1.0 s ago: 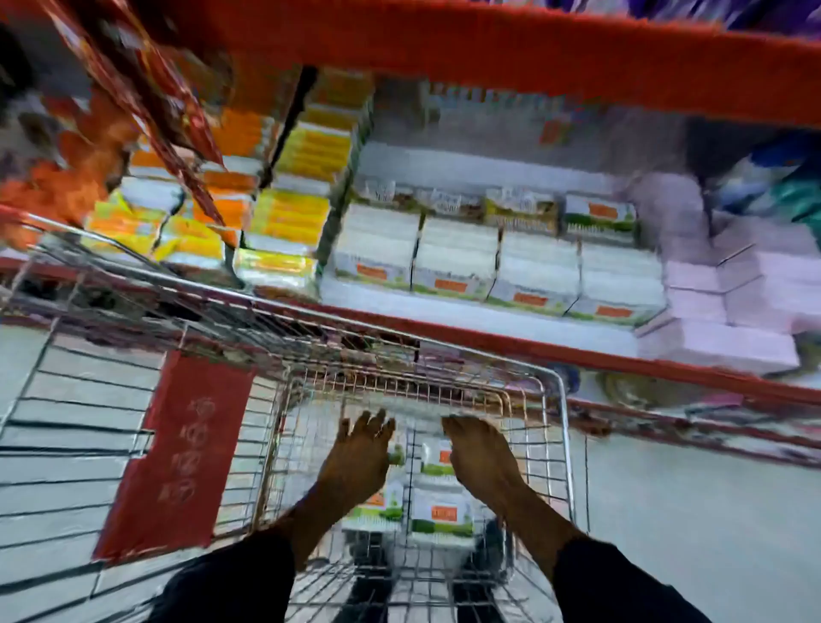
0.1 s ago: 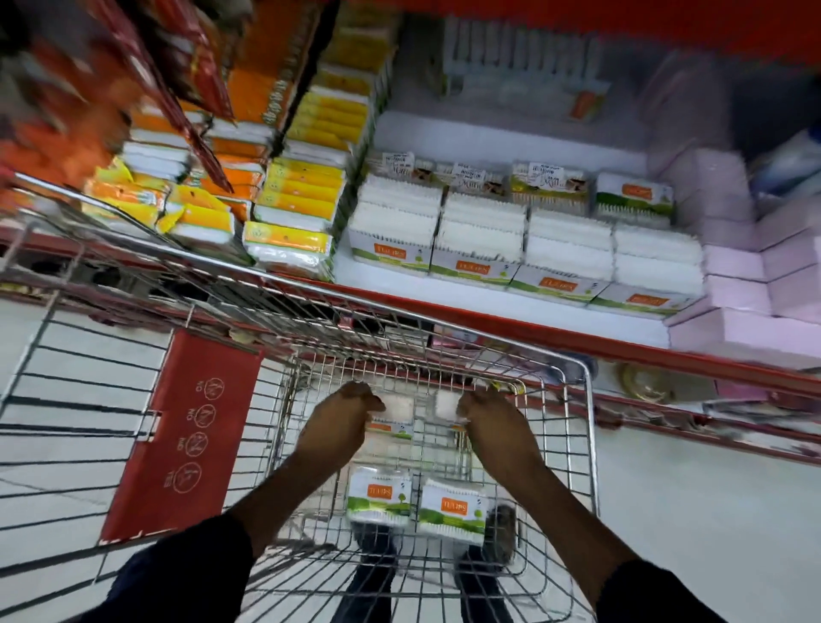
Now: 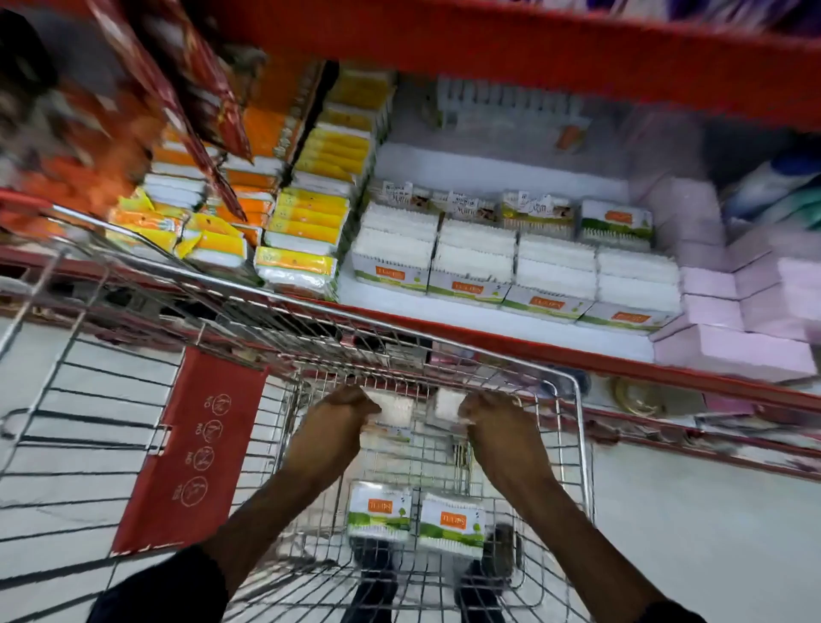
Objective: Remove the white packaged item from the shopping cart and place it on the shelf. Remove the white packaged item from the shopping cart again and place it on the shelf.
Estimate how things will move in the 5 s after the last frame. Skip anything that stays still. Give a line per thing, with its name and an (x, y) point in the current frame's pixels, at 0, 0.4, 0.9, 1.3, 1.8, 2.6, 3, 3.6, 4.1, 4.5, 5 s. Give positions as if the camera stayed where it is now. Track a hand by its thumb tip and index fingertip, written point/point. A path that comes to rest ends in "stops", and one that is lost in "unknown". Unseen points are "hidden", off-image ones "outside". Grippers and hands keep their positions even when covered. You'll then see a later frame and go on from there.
white cotton swab pack: (387, 416) (393, 320) (397, 278) (397, 284) (396, 288) (382, 283) stops
white cotton swab pack: (452, 411) (475, 316) (464, 289) (453, 294) (451, 295) (467, 299) stops
white cotton swab pack: (380, 511) (380, 511) (380, 511) (380, 511) (380, 511) (388, 513) (391, 523) (449, 381) (628, 307) (626, 308) (593, 314)
white cotton swab pack: (452, 525) (452, 525) (452, 525) (452, 525) (452, 525) (447, 523) (448, 535) (535, 386) (690, 318) (667, 321) (634, 327)
left hand: (351, 426)/(380, 410) (339, 352)/(373, 320) (357, 291)/(383, 270) (354, 303)/(384, 278) (360, 303)/(386, 276) (370, 507)/(388, 471) (367, 512)/(391, 502) (399, 399)/(431, 380) (552, 328)/(597, 297) (563, 328)/(600, 305) (539, 334)/(571, 313)
right hand: (482, 436)/(462, 417) (509, 349)/(491, 320) (496, 315)/(473, 290) (486, 317)/(461, 296) (479, 321)/(460, 293) (460, 512)/(458, 491) (464, 512)/(459, 499) (569, 435)/(559, 403) (716, 357)/(708, 329) (698, 351)/(684, 323) (661, 371)/(654, 331)

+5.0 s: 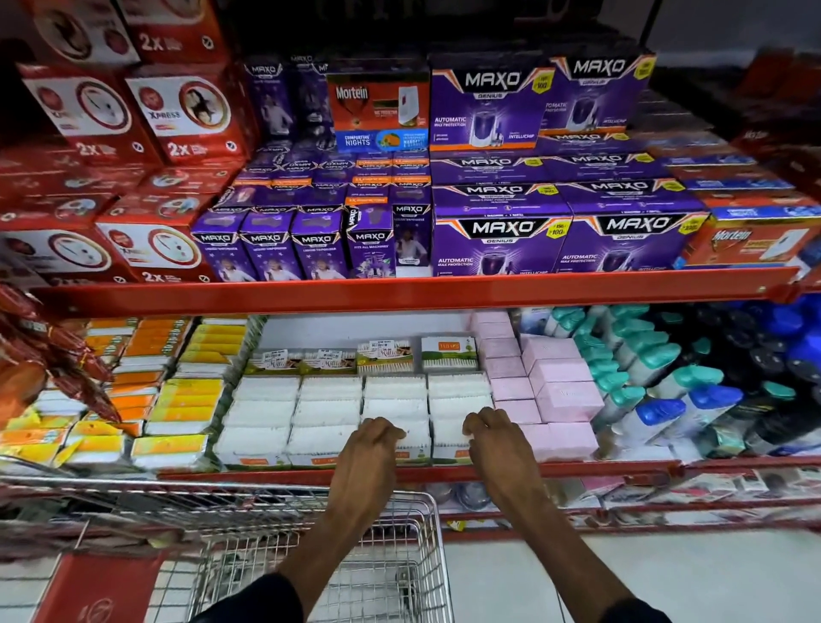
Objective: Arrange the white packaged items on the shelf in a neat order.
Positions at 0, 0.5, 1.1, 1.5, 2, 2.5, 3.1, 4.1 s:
left hand: (378, 466)/(400, 441) (380, 472)/(401, 443) (382, 466)/(405, 441) (311, 463)/(320, 440) (240, 474)/(260, 448) (272, 499)/(257, 445) (284, 506)/(264, 448) (396, 504)/(384, 446)
right hand: (484, 473)/(470, 440) (467, 456)/(456, 431) (461, 450)/(448, 439) (385, 447)/(374, 426) (336, 472)/(307, 452) (290, 488)/(301, 439) (299, 492)/(314, 439) (426, 483)/(447, 435)

